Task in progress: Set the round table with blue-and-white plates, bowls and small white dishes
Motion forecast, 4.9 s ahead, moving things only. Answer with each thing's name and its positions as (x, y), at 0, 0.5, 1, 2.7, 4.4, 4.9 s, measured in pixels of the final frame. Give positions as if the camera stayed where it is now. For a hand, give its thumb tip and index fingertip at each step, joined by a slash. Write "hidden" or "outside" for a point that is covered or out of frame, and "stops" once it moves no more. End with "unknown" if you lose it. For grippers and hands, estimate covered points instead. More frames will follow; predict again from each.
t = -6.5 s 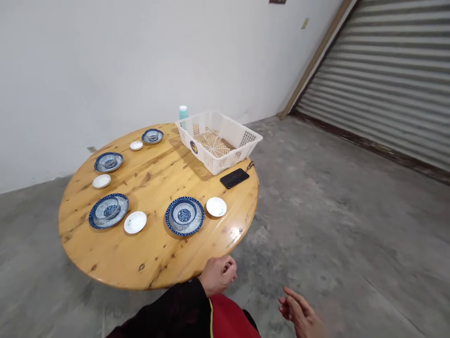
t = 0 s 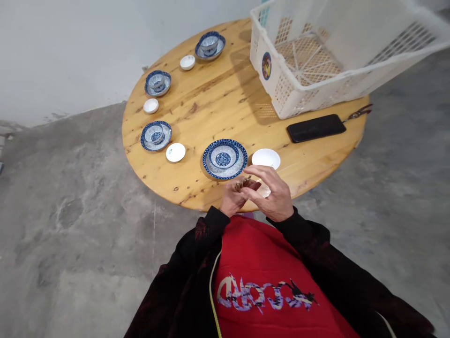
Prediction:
bundle of wooden chopsticks: (243, 184) (238, 180) (242, 182) (250, 177) (244, 183) (247, 181)
left hand: (260, 185)/(249, 191) (261, 183)/(245, 187) (264, 183)/(246, 188) (262, 181)/(258, 181) (261, 184)/(257, 186) (262, 185)/(259, 190)
right hand: (244, 185)/(242, 173) (240, 181)/(237, 178) (250, 180)/(244, 179) (254, 185)/(252, 183) (251, 189)/(244, 180) (243, 193)/(243, 184)

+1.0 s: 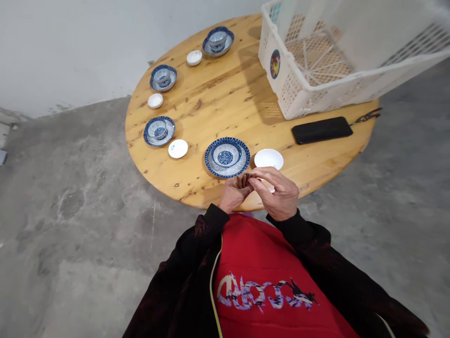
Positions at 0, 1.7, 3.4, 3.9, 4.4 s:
bundle of wooden chopsticks: (243, 180) (251, 176) (245, 182) (248, 180) (251, 181)
left hand: (265, 183)/(247, 187) (263, 180)/(259, 180) (262, 184)/(258, 186) (263, 184)/(260, 190) (263, 189)/(262, 186)
right hand: (252, 179)/(246, 177) (255, 184)/(253, 181) (251, 187)/(246, 178) (243, 191)/(244, 182) (243, 190)/(248, 184)

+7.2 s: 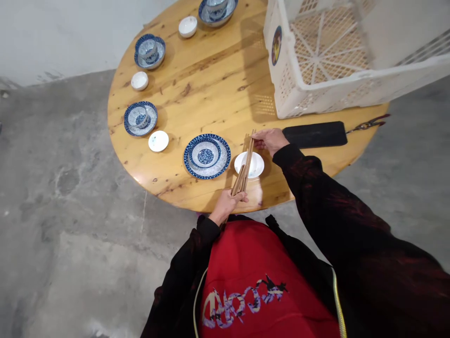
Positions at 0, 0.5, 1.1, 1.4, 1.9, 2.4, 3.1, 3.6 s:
bundle of wooden chopsticks: (238, 181) (238, 181) (220, 182) (220, 184) (182, 185) (169, 178) (158, 185) (160, 189)
left hand: (246, 193)/(246, 201) (244, 192)/(245, 200) (226, 189)/(230, 197) (230, 190)/(234, 200) (188, 187)/(193, 194) (170, 179)/(173, 184) (171, 182)/(176, 185) (173, 183)/(175, 189)
right hand: (248, 136)/(254, 137) (248, 137)/(253, 138) (280, 141)/(280, 143) (242, 176)/(241, 178) (191, 202)/(189, 200) (174, 203)/(177, 199) (143, 193)/(144, 186) (145, 196)/(146, 191)

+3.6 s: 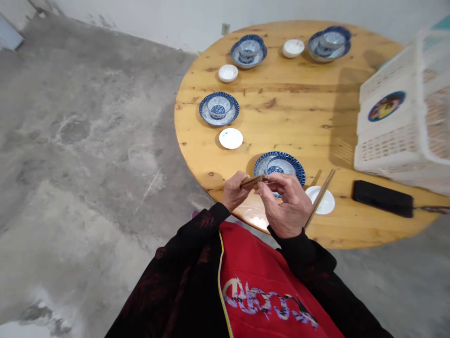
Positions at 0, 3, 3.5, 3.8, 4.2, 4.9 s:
bundle of wooden chopsticks: (252, 182) (218, 192) (199, 197) (199, 190) (203, 168) (208, 145)
pair of wooden chopsticks: hidden hidden (230, 180) (229, 176) (229, 158) (232, 140)
left hand: (256, 181)/(248, 187) (224, 200)/(222, 215) (201, 207)/(196, 220) (201, 201)/(202, 211) (205, 179)/(203, 189) (210, 152)/(203, 163)

